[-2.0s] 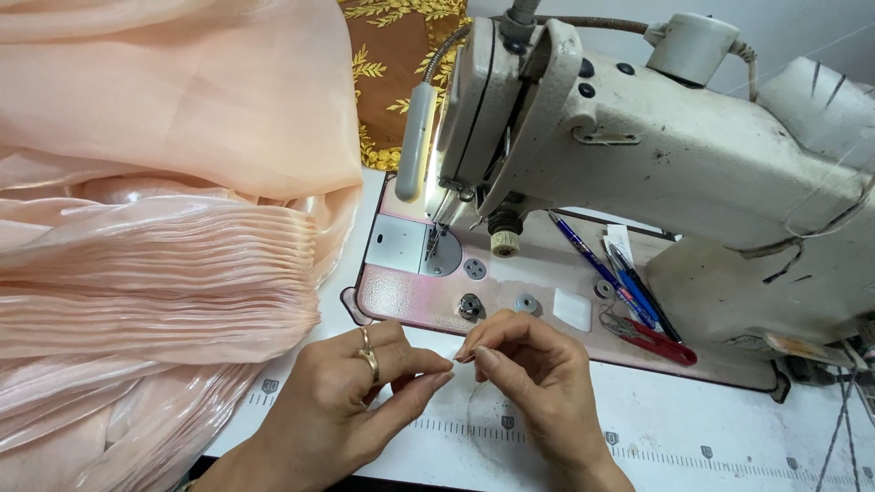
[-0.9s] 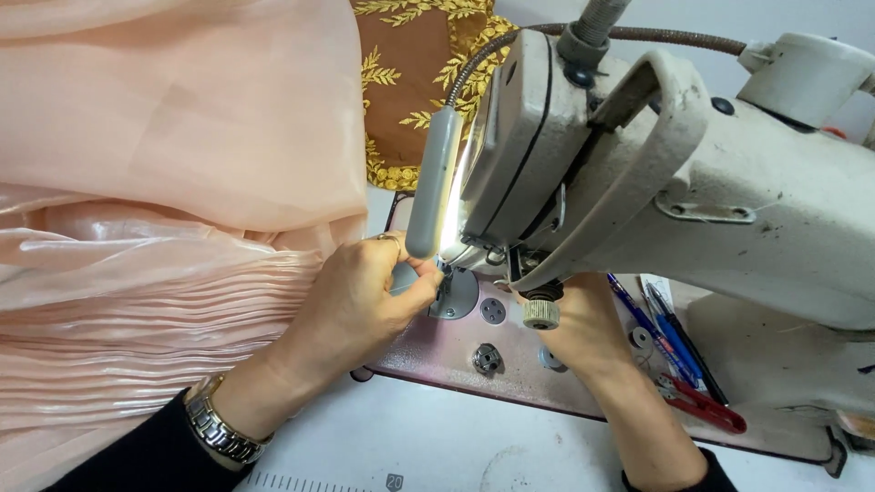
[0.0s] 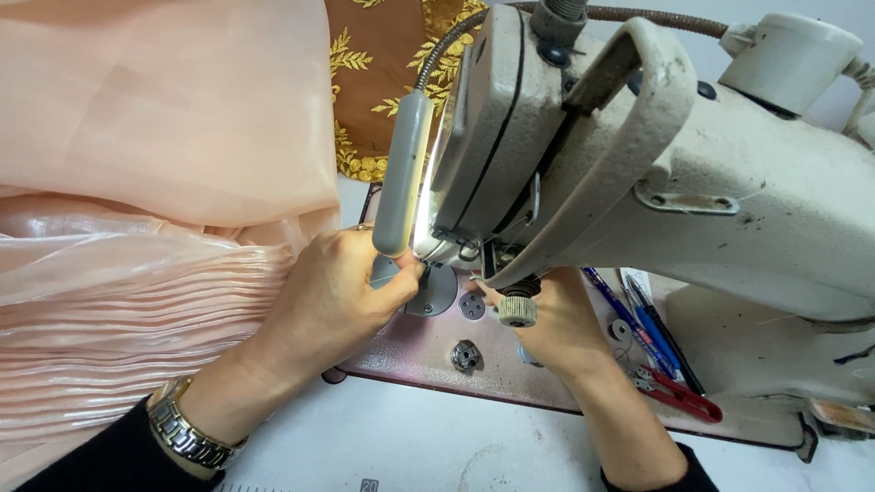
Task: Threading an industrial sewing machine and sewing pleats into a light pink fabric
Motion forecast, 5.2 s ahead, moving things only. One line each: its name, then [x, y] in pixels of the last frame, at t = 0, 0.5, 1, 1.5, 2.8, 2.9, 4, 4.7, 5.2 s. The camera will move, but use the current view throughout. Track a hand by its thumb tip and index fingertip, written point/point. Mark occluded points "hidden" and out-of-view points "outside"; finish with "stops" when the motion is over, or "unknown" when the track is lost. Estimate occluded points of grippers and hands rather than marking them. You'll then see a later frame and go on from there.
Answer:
red thread snips: [678, 395] [678, 395] [678, 395] [678, 395] [658, 386] [657, 384] [478, 399] [490, 405] [679, 421]
thin pale needle thread: [420, 267] [428, 260] [426, 263] [427, 264] [434, 421] [434, 409] [420, 399] [424, 410] [413, 413]
left hand: [414, 256]/[391, 286] [416, 260]/[398, 286] [417, 259]/[400, 286] [411, 264]/[400, 279] [422, 434]/[425, 440] [421, 422]/[423, 424] [401, 400]/[414, 392] [417, 417]/[432, 413] [403, 423]/[400, 421]
right hand: [467, 279]/[476, 285] [455, 272]/[465, 289] [453, 271]/[461, 284] [429, 268]/[442, 266] [691, 428]/[658, 373] [693, 429]/[657, 370] [454, 433]/[440, 399] [432, 419]/[433, 418] [651, 434]/[676, 395]

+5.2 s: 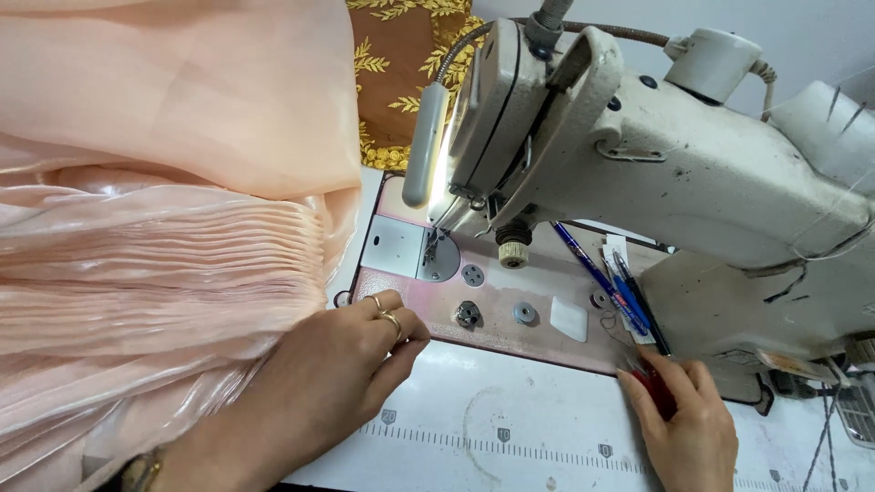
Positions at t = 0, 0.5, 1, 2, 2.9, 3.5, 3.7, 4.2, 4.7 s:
thin pale needle thread: [428, 338] [425, 275] [428, 243] [429, 246] [424, 235] stops
left hand: [420, 343]/[417, 346] [417, 283]/[407, 289] [418, 242]/[420, 249] [425, 243]/[416, 261] [408, 238]/[414, 252] [413, 237]/[420, 245] stops
right hand: [624, 378]/[645, 346] [524, 271]/[516, 262] [458, 233]/[476, 205] [433, 259]/[435, 242] [455, 229]/[480, 215] [451, 234]/[466, 228] [448, 235]/[463, 230] [447, 237]/[460, 239] [445, 238]/[457, 246]

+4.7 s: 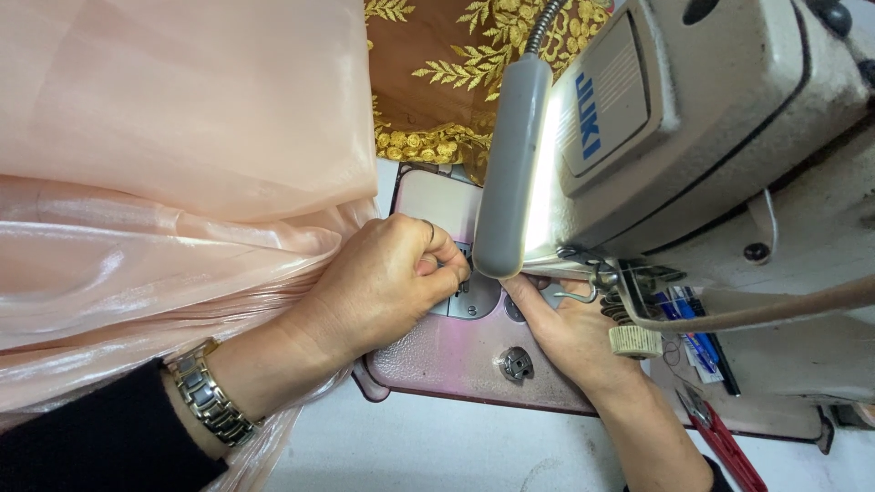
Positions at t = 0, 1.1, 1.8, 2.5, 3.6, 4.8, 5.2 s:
bobbin with blue thread: hidden hidden [581, 355] [581, 355] [587, 355] [529, 417] [518, 396]
left hand: [456, 272]/[462, 282] [457, 268]/[460, 279] [448, 280]/[456, 280] [446, 311]/[452, 324] outside/[534, 480] [574, 489]/[590, 446] [580, 466]/[573, 434]
right hand: [493, 271]/[506, 280] [487, 276]/[494, 296] [604, 236]/[583, 261] [619, 258]/[607, 247] [603, 397]/[597, 367] outside/[600, 412] [576, 476]/[547, 455]

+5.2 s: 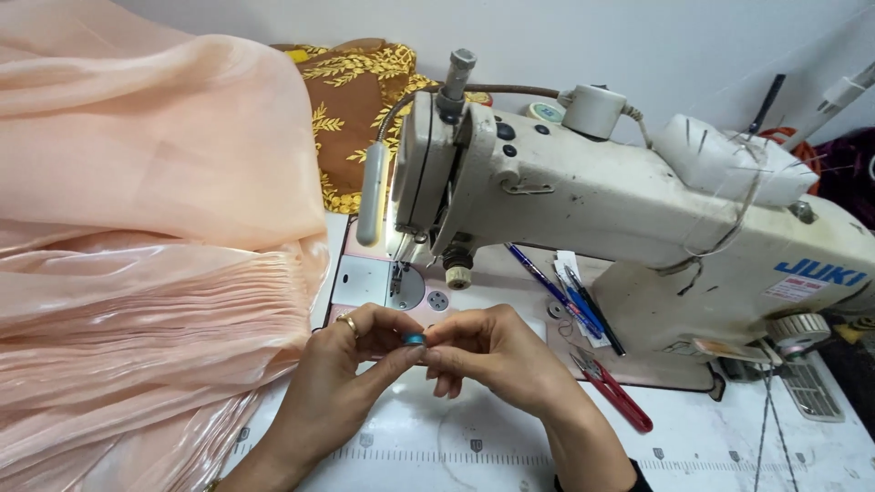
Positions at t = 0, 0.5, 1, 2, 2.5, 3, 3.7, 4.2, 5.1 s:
bobbin with blue thread: [413, 339] [402, 340] [425, 331] [465, 316] [432, 343] hidden hidden hidden hidden
left hand: [423, 347]/[422, 335] [407, 339]/[417, 319] [432, 363]/[417, 360] [438, 352]/[433, 325] [417, 339]/[433, 320] [421, 349]/[435, 317] [422, 349]/[437, 320] [428, 358]/[430, 322] [437, 379]/[440, 333]
right hand: [422, 355]/[412, 352] [435, 347]/[440, 358] [441, 342]/[456, 352] [460, 329]/[468, 318] [429, 354]/[437, 349] [427, 346]/[437, 347] [438, 328]/[437, 331] [432, 334]/[440, 344] [457, 323]/[460, 332]

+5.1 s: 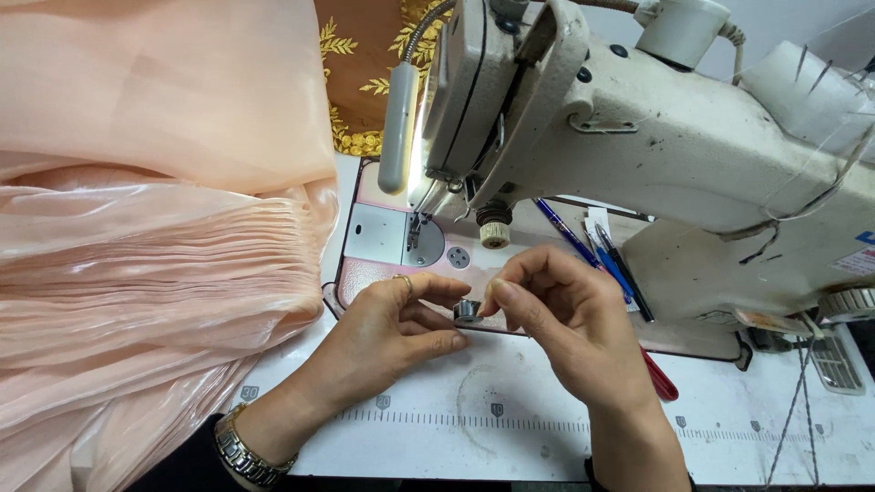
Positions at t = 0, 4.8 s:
right hand: [500, 287]/[502, 297] [431, 233]/[428, 241]

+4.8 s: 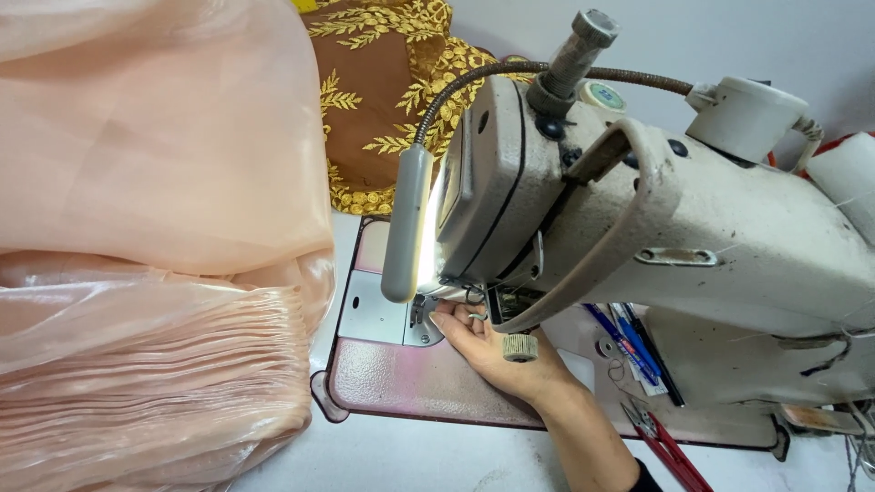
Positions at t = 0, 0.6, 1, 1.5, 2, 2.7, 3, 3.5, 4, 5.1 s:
thin pale needle thread: [432, 313] [440, 334] [491, 375] [566, 453] [507, 384] [464, 330] [444, 325] [468, 340] [463, 343] [465, 348]
right hand: [439, 314]/[434, 320] [452, 340]/[450, 335] [507, 397]/[502, 406] [610, 463]/[601, 473] outside outside outside outside outside outside

